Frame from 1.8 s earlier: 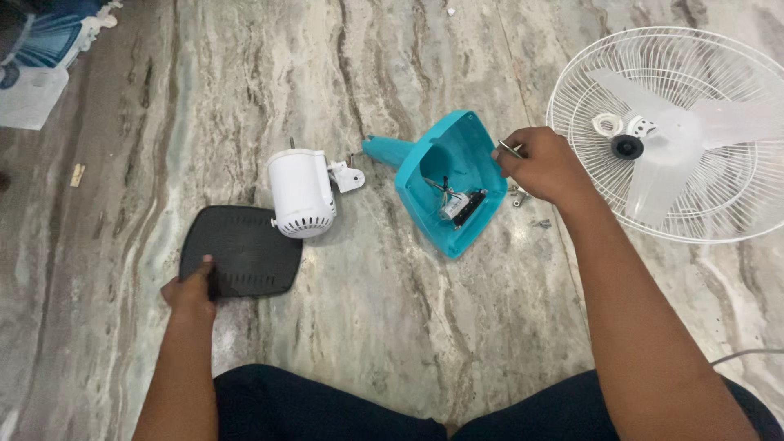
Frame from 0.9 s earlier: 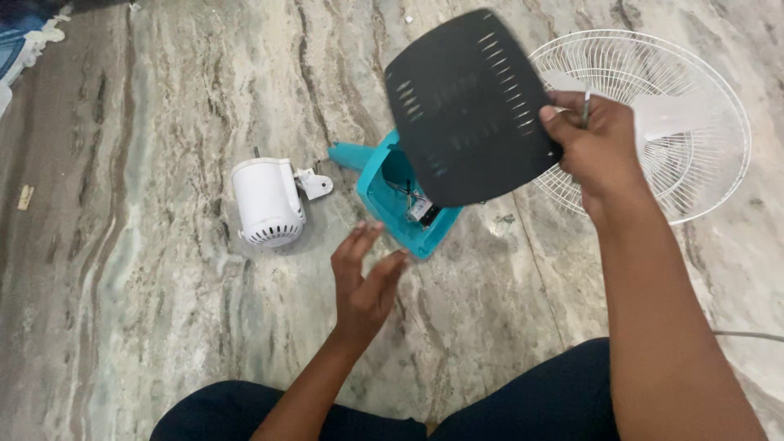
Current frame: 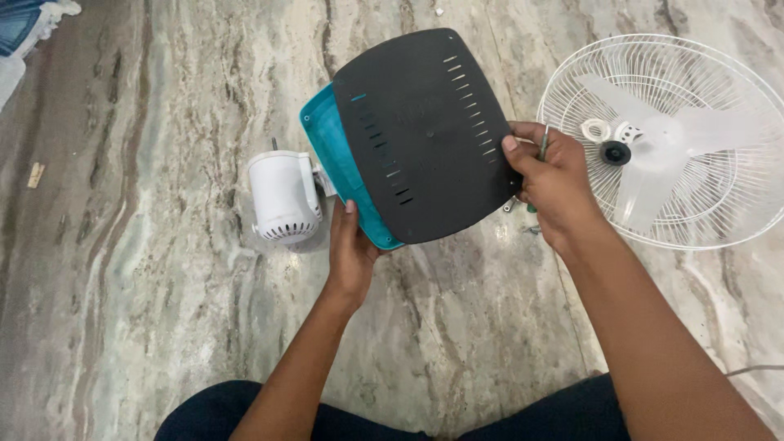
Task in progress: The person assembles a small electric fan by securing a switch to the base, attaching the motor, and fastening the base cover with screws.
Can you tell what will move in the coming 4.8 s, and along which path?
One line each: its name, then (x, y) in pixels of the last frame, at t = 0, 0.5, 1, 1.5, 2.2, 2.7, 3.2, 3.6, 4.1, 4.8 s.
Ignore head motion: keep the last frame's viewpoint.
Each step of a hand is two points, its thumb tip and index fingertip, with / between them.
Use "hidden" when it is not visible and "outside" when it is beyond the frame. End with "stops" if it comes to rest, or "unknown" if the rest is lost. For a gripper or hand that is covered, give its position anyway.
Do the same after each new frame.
black plastic base cover: (426, 135) (395, 144) (393, 150) (384, 147) (413, 183) (427, 200) stops
teal fan base: (337, 159) (313, 153) (294, 109) (326, 113) (363, 118) (390, 147) (379, 142) (377, 137) (378, 137) (382, 142)
green-handled screwdriver: (541, 153) (502, 158) (500, 162) (492, 166) (488, 171) (488, 173) (473, 158) (483, 162) (485, 160) (489, 160)
left hand: (348, 201)/(361, 178) (334, 195)/(381, 179) (341, 197)/(380, 189) (358, 194)/(369, 179) (422, 236)/(394, 208) (428, 244)/(398, 210) (395, 213)/(346, 181) (393, 213)/(373, 177) (393, 214)/(375, 178) (387, 211)/(366, 183)
right hand: (506, 139)/(499, 133) (466, 145)/(463, 137) (466, 150)/(463, 137) (455, 154)/(458, 135) (455, 177)/(463, 147) (458, 181)/(469, 145) (450, 180)/(464, 146) (450, 155)/(454, 129) (450, 155)/(456, 134) (458, 153)/(462, 137)

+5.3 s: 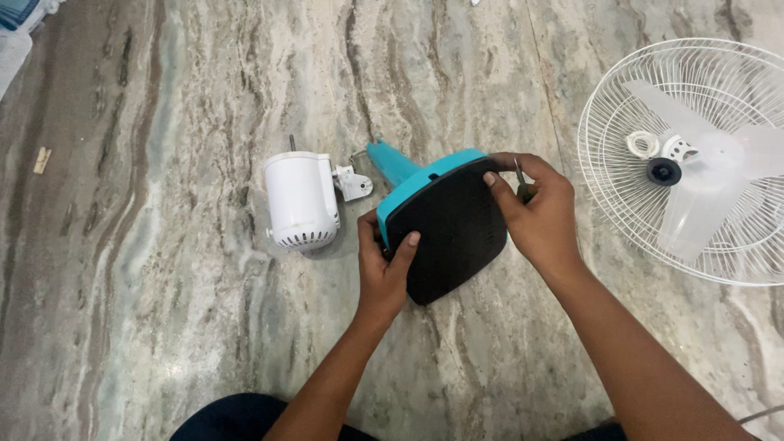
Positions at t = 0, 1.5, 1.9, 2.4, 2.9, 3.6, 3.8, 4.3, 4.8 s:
black plastic base cover: (446, 229) (418, 224) (424, 230) (428, 236) (438, 214) (402, 193) (403, 194) (398, 194) (389, 193)
teal fan base: (414, 183) hidden hidden (359, 170) hidden hidden hidden (312, 135) (302, 142)
green-handled screwdriver: (523, 189) hidden hidden hidden hidden (500, 259) (498, 260) (547, 229) (583, 227)
left hand: (414, 230)/(394, 212) (359, 201)/(369, 192) (390, 223)/(373, 189) (391, 228)/(379, 187) (398, 220)/(394, 196) (348, 199)/(358, 182) (350, 198)/(361, 183) (350, 201)/(353, 183) (347, 206)/(346, 184)
right hand: (488, 178)/(492, 161) (460, 196)/(456, 177) (476, 189)/(461, 176) (496, 168)/(469, 175) (513, 147)/(477, 162) (454, 229)/(456, 179) (454, 240)/(459, 178) (495, 185)/(492, 159) (584, 246)/(581, 236)

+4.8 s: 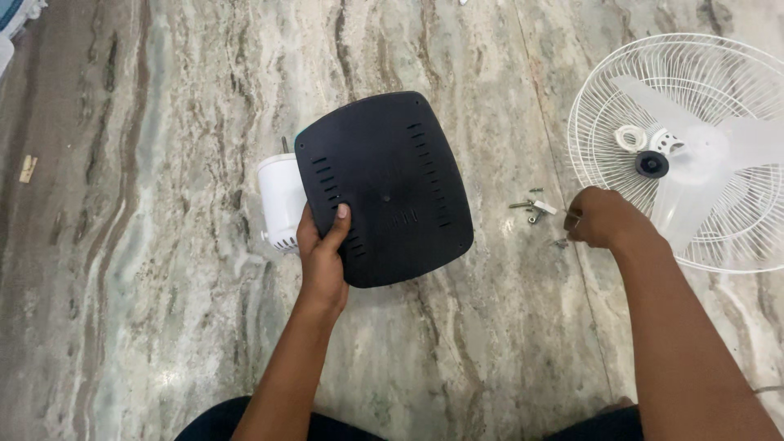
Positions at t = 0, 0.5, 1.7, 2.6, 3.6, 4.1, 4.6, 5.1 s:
black plastic base cover: (385, 190) (396, 200) (397, 194) (452, 175) (454, 211) (467, 217) (467, 221) (464, 228)
teal fan base: (296, 141) hidden (339, 150) (388, 153) (405, 143) (414, 148) stops
green-handled screwdriver: (572, 218) hidden (679, 170) (486, 108) (464, 169) (451, 165) (458, 164) (409, 183)
left hand: (344, 203)/(341, 182) (357, 212)/(353, 188) (369, 202)/(362, 186) (421, 182)/(413, 166) (402, 193)/(422, 188) (416, 196)/(433, 199) (421, 199)/(436, 207) (424, 198)/(436, 213)
right hand: (573, 236)/(571, 227) (564, 246)/(571, 234) (640, 189)/(649, 185) (446, 125)/(449, 121) (425, 177)/(422, 164) (414, 171)/(408, 159) (424, 168)/(420, 157) (424, 175)/(412, 154)

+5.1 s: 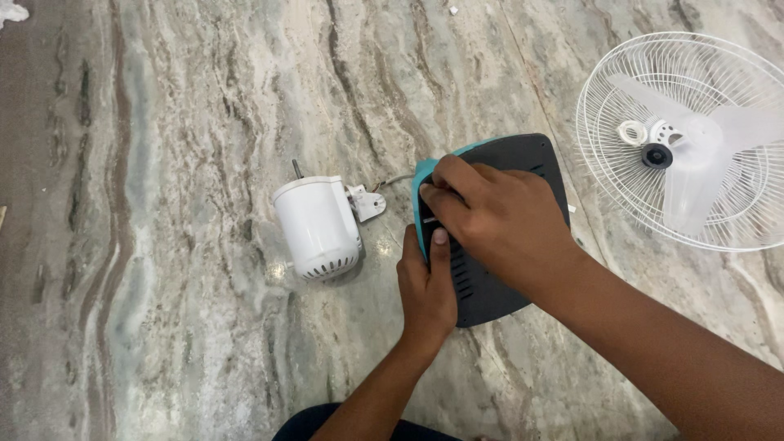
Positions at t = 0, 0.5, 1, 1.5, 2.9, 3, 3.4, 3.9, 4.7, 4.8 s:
black plastic base cover: (484, 257) (479, 260) (482, 229) (490, 233) (487, 235) (487, 236) (488, 234) (477, 237) stops
teal fan base: (423, 174) (426, 172) (429, 171) (438, 174) (442, 177) (443, 177) (444, 177) (439, 185) stops
green-handled screwdriver: (431, 219) (463, 213) (495, 206) (508, 217) (476, 200) (477, 201) (479, 198) (474, 214) stops
small silver screw: (431, 192) (431, 191) (434, 187) (450, 189) (457, 192) (458, 191) (461, 190) (456, 204) stops
left hand: (440, 229)/(446, 241) (442, 229)/(445, 240) (443, 224)/(440, 235) (453, 227)/(443, 238) (457, 227)/(446, 238) (457, 227)/(446, 240) (459, 224)/(446, 228) (453, 222)/(431, 211) stops
right hand: (447, 209)/(434, 187) (435, 207)/(442, 189) (497, 224)/(473, 194) (495, 228)/(491, 207) (495, 221)/(492, 205) (493, 219)/(495, 203) (496, 220)/(496, 200) (488, 235)/(489, 217) (487, 241)/(490, 221) (488, 243)/(491, 222)

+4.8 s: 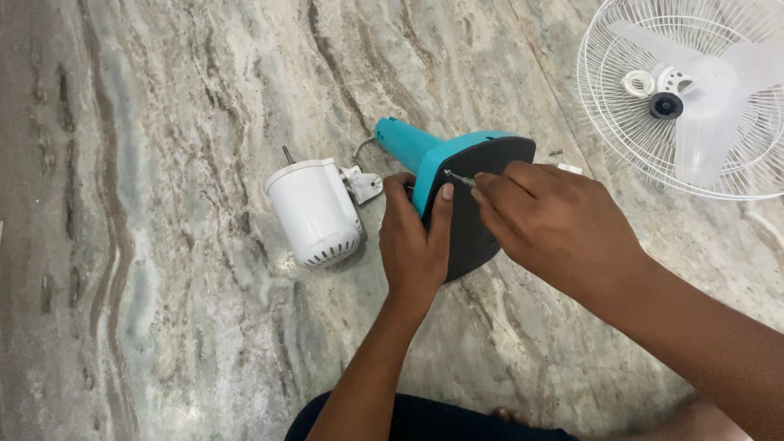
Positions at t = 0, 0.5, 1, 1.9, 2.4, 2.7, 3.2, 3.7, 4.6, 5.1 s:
green-handled screwdriver: (467, 181) (468, 182) (471, 183) (474, 184) (471, 180) (469, 181) (475, 186) (482, 185) (481, 187) (471, 181)
right hand: (484, 209)/(486, 186) (484, 209)/(488, 187) (481, 202)/(506, 198) (488, 204)/(502, 196) (482, 202)/(498, 190) (489, 206)/(493, 187) (484, 210)/(498, 194) (488, 201)/(500, 190) (483, 207)/(496, 187) (483, 207)/(499, 197)

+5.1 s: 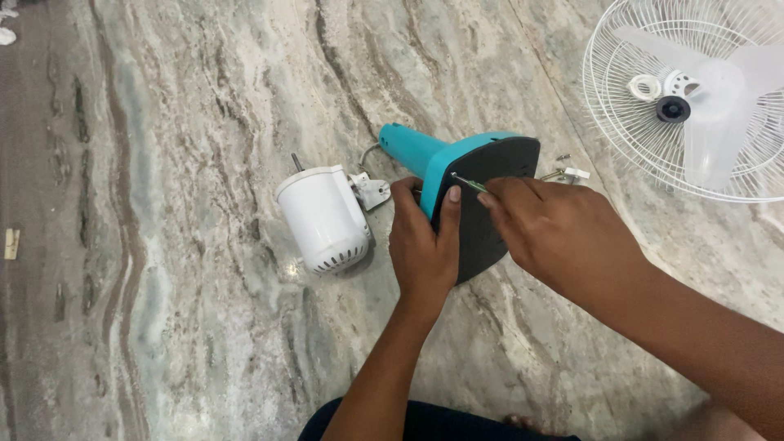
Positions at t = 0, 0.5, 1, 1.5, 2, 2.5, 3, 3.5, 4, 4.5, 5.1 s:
green-handled screwdriver: (477, 186) (475, 187) (475, 186) (474, 186) (477, 183) (492, 192) (464, 189) (485, 202) (465, 195) (479, 200) (466, 194)
left hand: (455, 188)/(427, 186) (455, 187)/(428, 187) (457, 188)/(428, 186) (453, 186)/(425, 183) (456, 186)/(427, 184) (454, 189)/(428, 181) (447, 186)/(436, 148) (445, 189)/(443, 156) stops
right hand: (489, 212)/(505, 202) (498, 213)/(498, 190) (496, 213)/(504, 197) (488, 198)/(506, 210) (498, 209)/(496, 188) (488, 202)/(490, 199) (503, 217)/(485, 185) (483, 209)/(477, 201) (515, 228)/(487, 190) (479, 209)/(476, 206) (511, 225)/(488, 190)

